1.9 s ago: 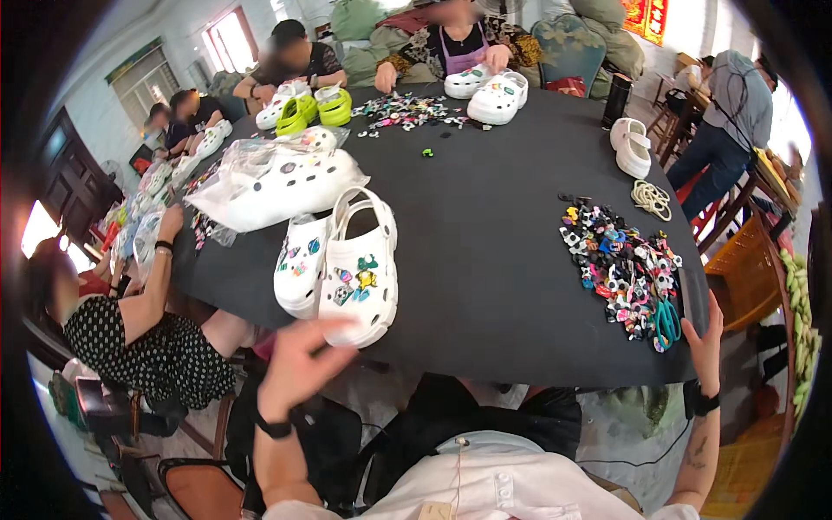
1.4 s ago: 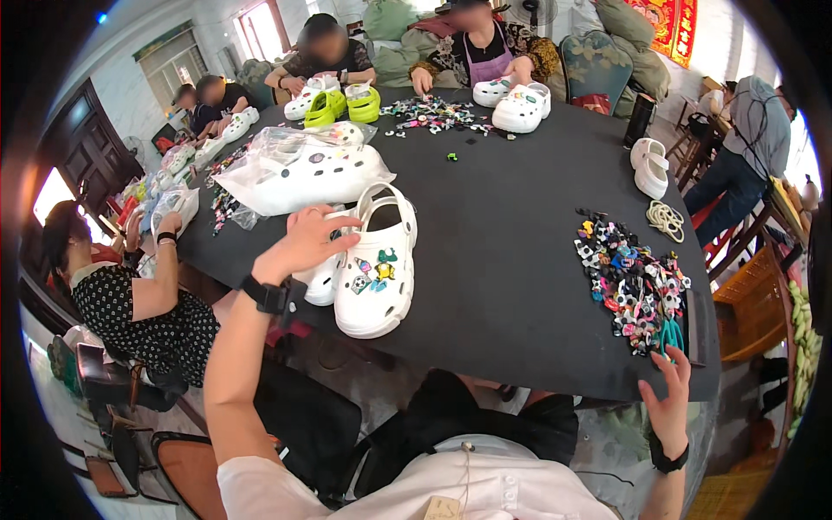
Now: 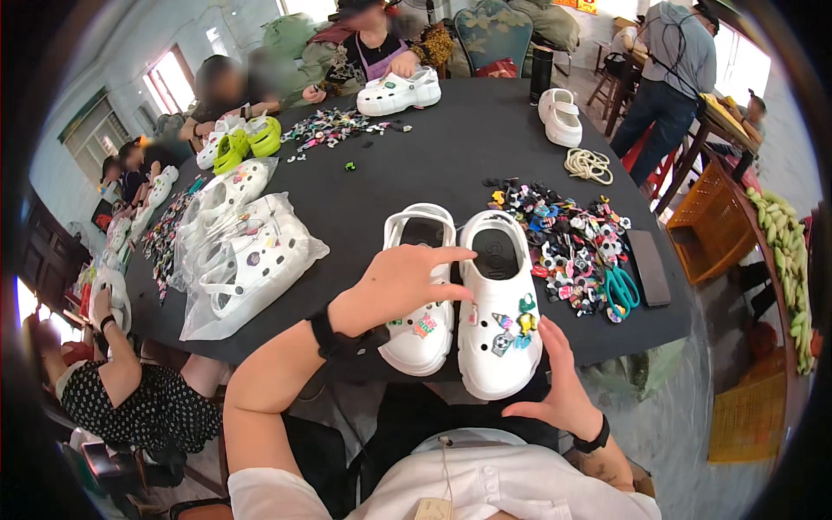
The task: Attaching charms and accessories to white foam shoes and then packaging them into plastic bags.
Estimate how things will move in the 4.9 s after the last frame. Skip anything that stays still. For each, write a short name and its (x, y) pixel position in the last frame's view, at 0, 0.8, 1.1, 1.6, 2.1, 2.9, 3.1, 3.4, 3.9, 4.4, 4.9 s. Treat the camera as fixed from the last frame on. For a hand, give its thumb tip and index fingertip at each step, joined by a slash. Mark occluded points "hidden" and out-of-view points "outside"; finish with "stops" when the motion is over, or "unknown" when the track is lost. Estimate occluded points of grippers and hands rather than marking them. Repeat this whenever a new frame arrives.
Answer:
white clog with football and bottle charms: (498, 305) (499, 295) (499, 295) (499, 295) (499, 295) (499, 295) (499, 295) (499, 295) (524, 289) stops
small rectangular shoe charm: hidden hidden hidden hidden hidden (586, 295) (581, 296) (507, 367) (530, 375) (557, 330) (548, 327)
left hand: (466, 296)/(467, 264) (392, 314)/(386, 274) (396, 330)/(385, 281) (398, 339)/(386, 286) (399, 351)/(388, 289) stops
right hand: (503, 413)/(540, 326) (555, 316)/(563, 283) (544, 311)/(553, 278) (549, 310)/(559, 296) (560, 308)/(567, 296) (588, 300)/(590, 287) (585, 300)/(589, 289) (515, 376)/(515, 361) (537, 382)/(536, 373) (557, 343)/(565, 337) (549, 334)/(556, 328)

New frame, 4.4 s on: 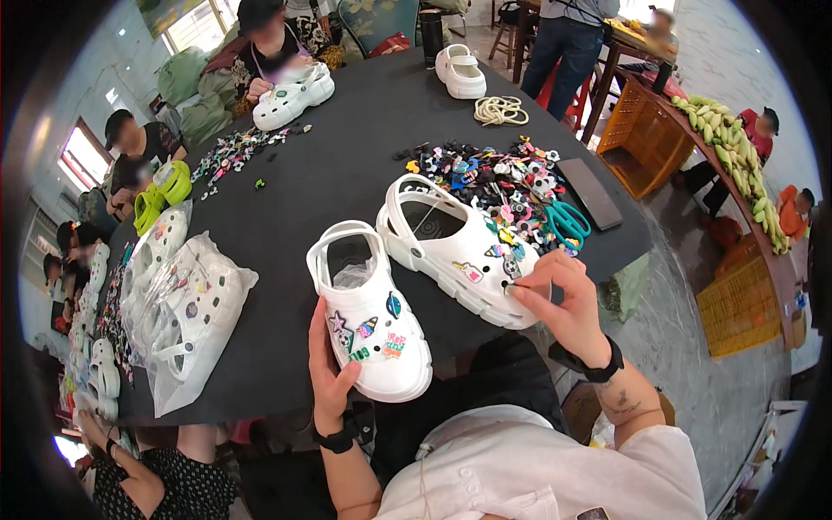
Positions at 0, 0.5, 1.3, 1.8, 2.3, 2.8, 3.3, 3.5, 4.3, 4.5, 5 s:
white clog with football and bottle charms: (462, 253) (462, 253) (462, 253) (462, 253) (462, 253) (465, 257) (465, 256) (464, 256) (445, 275) stops
small rectangular shoe charm: (512, 283) (501, 283) (499, 287) (499, 286) (504, 285) (502, 289) (499, 289) (496, 289) (448, 319) (448, 319) (447, 311)
right hand: (516, 297)/(523, 289) (505, 290)/(511, 281) (505, 297)/(507, 285) (506, 292)/(511, 289) (515, 289)/(523, 290) (517, 294)/(528, 253) (498, 296)/(519, 246) (495, 296)/(516, 245) (512, 286)/(502, 276) (512, 251)/(499, 249) (507, 236)/(493, 249)

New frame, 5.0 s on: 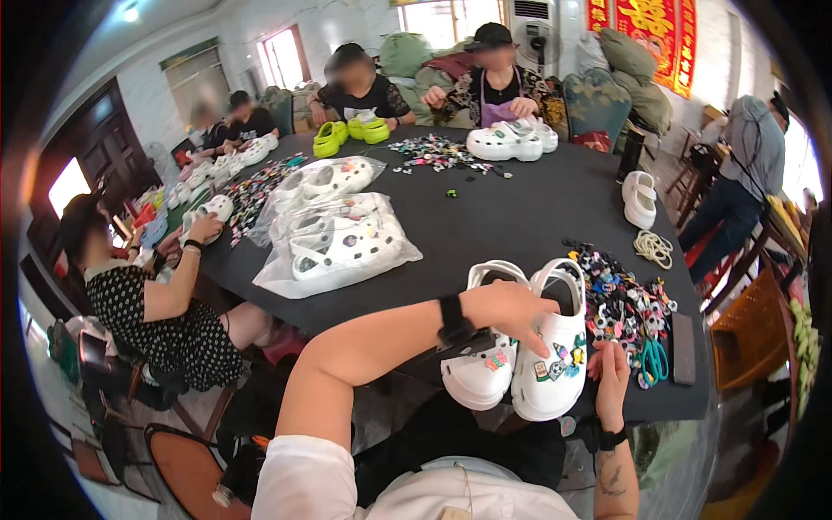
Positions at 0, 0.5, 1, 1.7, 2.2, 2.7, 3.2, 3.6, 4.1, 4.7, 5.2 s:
white clog with star and planet charms: (481, 348) (371, 310) (203, 239) hidden hidden hidden hidden hidden hidden hidden hidden
white clog with football and bottle charms: (551, 344) (443, 283) (246, 239) hidden hidden hidden hidden hidden hidden hidden hidden
cardboard box of plastic waste: outside outside outside outside outside outside outside outside (586, 505) stops
left hand: (541, 356)/(550, 314) (393, 321)/(399, 283) (229, 262)/(224, 241) (250, 244)/(235, 216) (446, 390)/(486, 360) (493, 396)/(536, 368) (484, 388)/(529, 368) (481, 386)/(525, 367) (480, 389)/(526, 371) (487, 390)/(530, 372) (494, 393)/(536, 374)
right hand: (609, 345)/(594, 348) (608, 347)/(595, 351) (604, 349)/(593, 355) (586, 354)/(581, 360) (586, 431)/(588, 426) outside (575, 515)/(573, 518) (599, 471)/(597, 477) (581, 454)/(580, 456) (574, 454)/(577, 455) (682, 420)/(703, 413)

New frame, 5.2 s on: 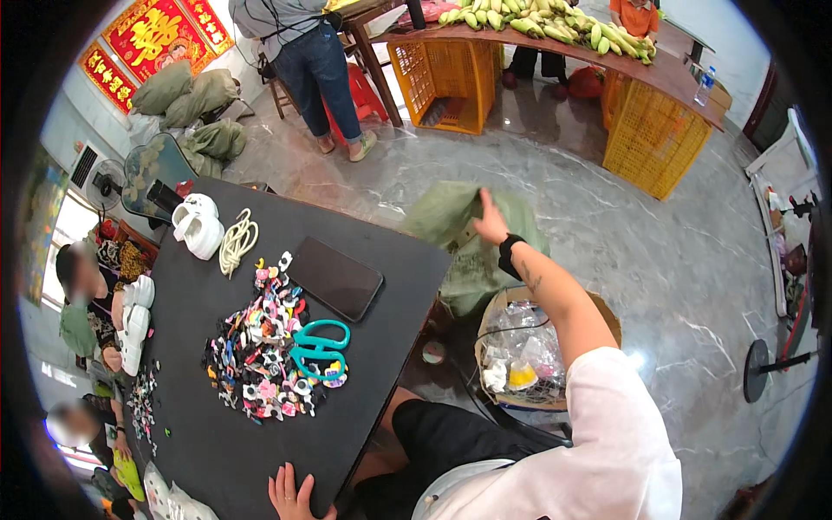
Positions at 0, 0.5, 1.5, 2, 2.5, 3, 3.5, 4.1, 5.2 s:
green woven sack: (478, 240) (481, 239) (478, 236) (496, 226) (501, 220) (485, 230) (487, 231) (481, 228) (481, 215)
left hand: (328, 504)/(309, 475) (328, 507)/(310, 477) (335, 512)/(316, 481) (349, 511)/(330, 476) (352, 509)/(334, 474) (339, 508)/(322, 476) (340, 508)/(320, 476) (343, 512)/(323, 479) (347, 513)/(328, 481)
right hand: (476, 218)/(481, 187) (459, 272)/(468, 277) (485, 251)/(486, 237) (501, 246)/(505, 234) (484, 246)/(486, 239) (472, 252)/(468, 249) (473, 239)/(472, 234) (481, 239)/(481, 238) (492, 245)/(493, 245)

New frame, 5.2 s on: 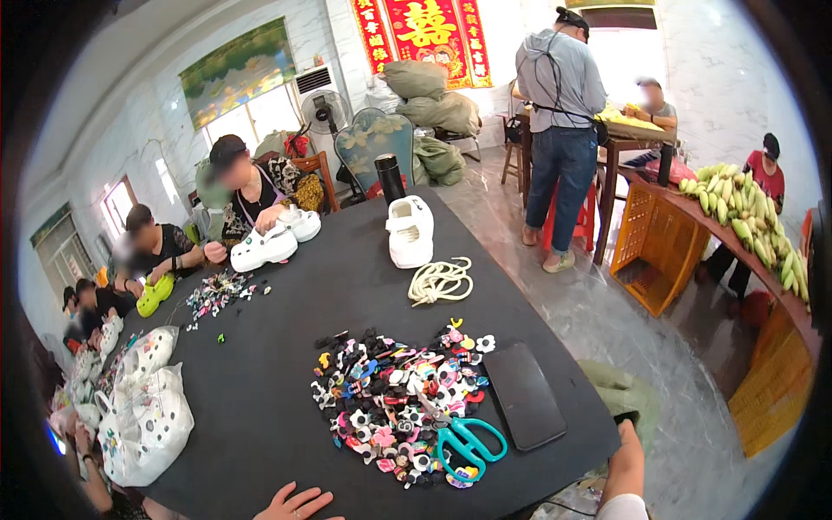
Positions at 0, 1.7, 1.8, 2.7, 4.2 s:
green woven sack: (621, 396) (625, 410) (625, 408) (615, 452) hidden
right hand: (609, 426)/(608, 427) (601, 431)/(605, 428) (602, 432)/(606, 429) (630, 425)/(636, 416) unknown

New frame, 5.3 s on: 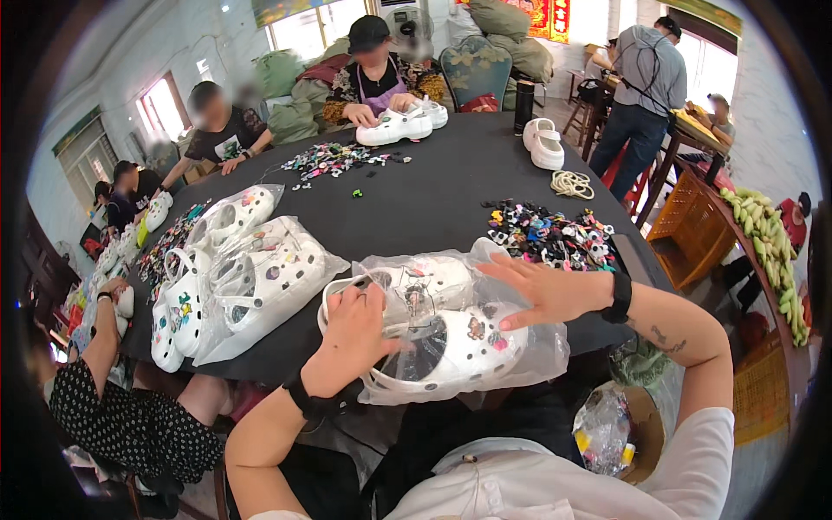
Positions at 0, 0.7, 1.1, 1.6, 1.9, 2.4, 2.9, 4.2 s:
white clog with brown cartoon charms: (449, 354) (409, 373) (259, 357) (332, 358) (445, 379) (452, 340) stops
white clog with red and pink charms: (410, 289) (363, 306) (195, 315) (281, 243) (489, 302) (513, 317) (511, 307) (511, 307)
clear plastic shoe bag: (462, 325) (455, 333) (449, 325) (445, 323) (467, 335) (461, 328) stops
left hand: (397, 347)/(381, 309) (343, 360)/(336, 345) (195, 382)/(181, 374) (224, 314)/(219, 294) (437, 312)/(455, 301) (461, 427)/(477, 355) (460, 419)/(462, 366) (477, 262)/(473, 260)
right hand: (504, 329)/(485, 268) (490, 300)/(483, 272) (508, 277)/(520, 248) (515, 374)/(500, 328) (555, 342)/(559, 294) (526, 401)/(545, 327) (528, 384)/(538, 336) (615, 297)/(618, 285)

